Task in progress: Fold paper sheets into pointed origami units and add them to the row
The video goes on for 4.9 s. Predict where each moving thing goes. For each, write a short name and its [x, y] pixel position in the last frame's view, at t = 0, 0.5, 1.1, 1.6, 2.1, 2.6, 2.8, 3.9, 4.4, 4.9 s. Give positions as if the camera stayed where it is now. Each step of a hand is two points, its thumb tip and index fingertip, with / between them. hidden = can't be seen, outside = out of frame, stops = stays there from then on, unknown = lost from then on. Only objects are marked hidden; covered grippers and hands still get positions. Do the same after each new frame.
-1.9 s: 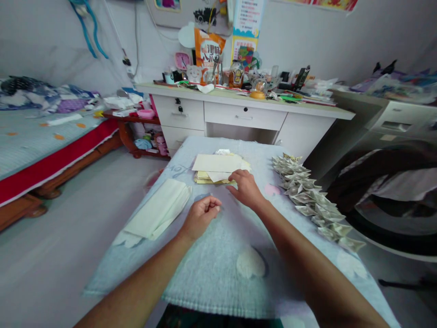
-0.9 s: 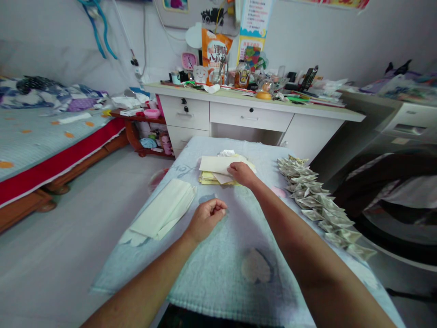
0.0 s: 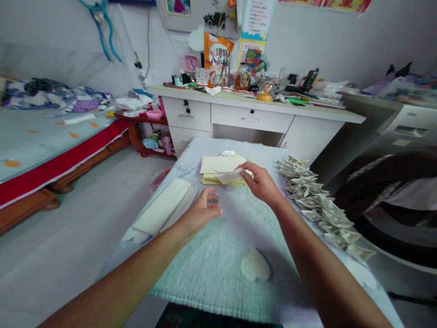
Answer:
cream paper sheet with handwriting: [229, 174] [239, 209] [244, 216] [242, 214] [241, 216] [239, 215] [241, 213] [244, 209] stops
left hand: [223, 210]/[218, 191] [223, 213]/[227, 209] [222, 216]/[228, 211] [228, 207]/[228, 209] [228, 211]/[225, 203] [220, 207]/[225, 203] [232, 221]/[228, 198] [232, 217]/[238, 220] [223, 212]/[219, 192] [235, 215]/[228, 192]
right hand: [242, 173]/[238, 174] [260, 224]/[256, 221] [256, 219]/[252, 216] [259, 213]/[256, 210] [262, 224]/[256, 201] [253, 222]/[252, 219] [250, 216]/[253, 203] [259, 224]/[251, 216] [249, 228]/[246, 226] [251, 233]/[241, 227]

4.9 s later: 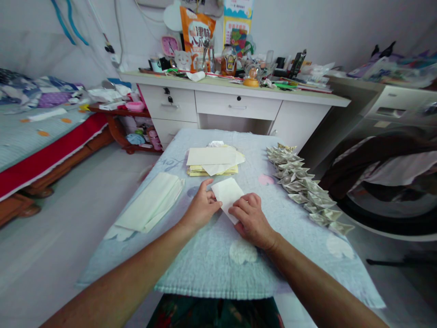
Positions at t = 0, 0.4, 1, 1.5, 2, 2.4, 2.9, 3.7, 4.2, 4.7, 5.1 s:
cream paper sheet with handwriting: [228, 197] [227, 199] [228, 199] [229, 199] [229, 198] [229, 198] [230, 200] [232, 200] [232, 195] [226, 209] [224, 212]
left hand: [222, 204]/[215, 182] [216, 206]/[221, 193] [221, 211]/[221, 211] [221, 210]/[221, 208] [223, 211]/[221, 206] [222, 211]/[221, 204] [222, 210]/[221, 194] [223, 210]/[224, 182] [222, 198]/[218, 186] [220, 198]/[216, 185] [217, 203]/[220, 190]
right hand: [238, 220]/[229, 215] [235, 223]/[230, 221] [233, 209]/[237, 214] [235, 209]/[241, 212] [236, 208]/[241, 212] [235, 208]/[239, 203] [242, 214]/[248, 190] [234, 201]/[239, 173] [234, 193]/[233, 185] [233, 195]/[233, 193] [232, 202]/[226, 199]

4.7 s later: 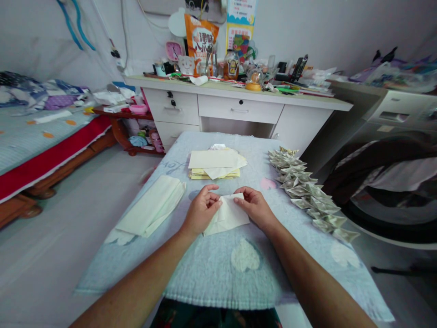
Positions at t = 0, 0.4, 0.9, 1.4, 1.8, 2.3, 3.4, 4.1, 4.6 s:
left hand: [221, 202]/[218, 189] [219, 207]/[222, 194] [220, 208]/[225, 200] [223, 208]/[227, 207] [223, 212]/[227, 210] [221, 213]/[227, 210] [217, 216]/[225, 215] [220, 216]/[224, 219] [220, 214]/[224, 219]
right hand: [235, 200]/[235, 198] [233, 206]/[228, 204] [233, 214]/[227, 213] [231, 218]/[229, 216] [231, 220]/[225, 214] [243, 232]/[234, 220] [232, 229]/[227, 216] [229, 229]/[227, 216] [228, 229]/[227, 216]

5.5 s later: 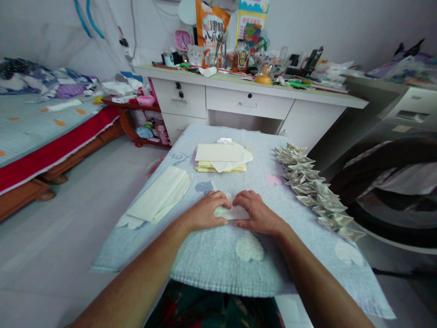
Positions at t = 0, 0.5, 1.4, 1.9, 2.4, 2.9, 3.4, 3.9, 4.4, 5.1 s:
cream paper sheet with handwriting: [231, 210] [231, 209] [231, 210] [231, 209] [231, 209] [231, 208] [230, 208] [229, 208] [234, 201] [243, 196]
left hand: [227, 224]/[231, 213] [227, 225]/[231, 213] [225, 213]/[228, 213] [225, 209]/[223, 211] [221, 208]/[223, 206] [216, 209]/[225, 211] [219, 210]/[219, 209] [216, 210]/[216, 206] [222, 207]/[215, 210] [232, 214]/[234, 210]
right hand: [234, 224]/[233, 209] [238, 222]/[236, 211] [239, 211]/[237, 213] [237, 206]/[240, 208] [237, 206]/[243, 206] [238, 206]/[240, 197] [246, 206]/[251, 182] [243, 209]/[241, 193] [245, 198]/[246, 196] [245, 194]/[243, 188]

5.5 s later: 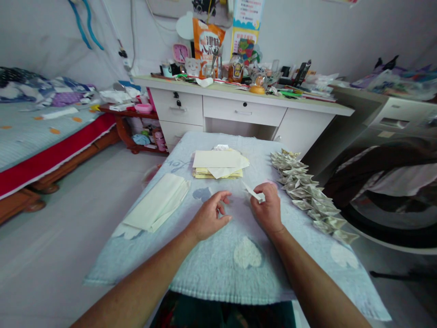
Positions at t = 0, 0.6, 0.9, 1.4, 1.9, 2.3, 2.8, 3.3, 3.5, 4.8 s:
cream paper sheet with handwriting: [253, 192] [229, 208] [230, 209] [228, 205] [228, 205] [228, 204] [228, 205] [232, 203] [232, 203] [224, 204]
left hand: [229, 217]/[230, 196] [215, 217]/[222, 217] [217, 222]/[220, 219] [217, 214]/[215, 218] [216, 208]/[212, 215] [216, 208]/[211, 214] [215, 209]/[222, 202] [220, 215]/[231, 215] [220, 216]/[231, 214] [215, 211]/[214, 212]
right hand: [254, 196]/[253, 194] [243, 213]/[235, 209] [249, 215]/[239, 212] [247, 210]/[244, 212] [243, 205]/[244, 209] [243, 204]/[246, 208] [242, 204]/[246, 208] [250, 200]/[249, 199] [247, 204]/[240, 202] [222, 210]/[235, 205]

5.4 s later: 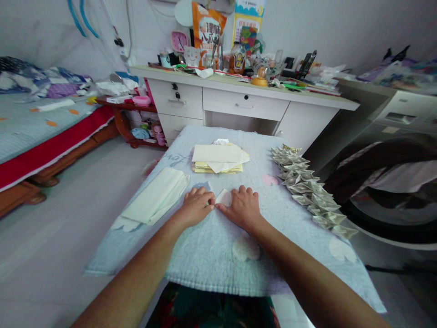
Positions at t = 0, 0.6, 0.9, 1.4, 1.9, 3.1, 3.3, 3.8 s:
cream paper sheet with handwriting: [223, 198] [226, 200] [227, 200] [230, 199] [232, 197] [233, 188] stops
left hand: [212, 206]/[212, 207] [207, 207]/[212, 208] [204, 206]/[212, 208] [223, 216]/[227, 203] [223, 205]/[229, 197] [223, 193]/[228, 188] [227, 197]/[232, 189] [230, 201]/[230, 191]
right hand: [218, 203]/[234, 198] [242, 201]/[250, 197] [249, 201]/[254, 197] [241, 207]/[237, 198] [241, 201]/[238, 194] [249, 187]/[249, 186] [233, 195]/[237, 196] [231, 198]/[237, 197]

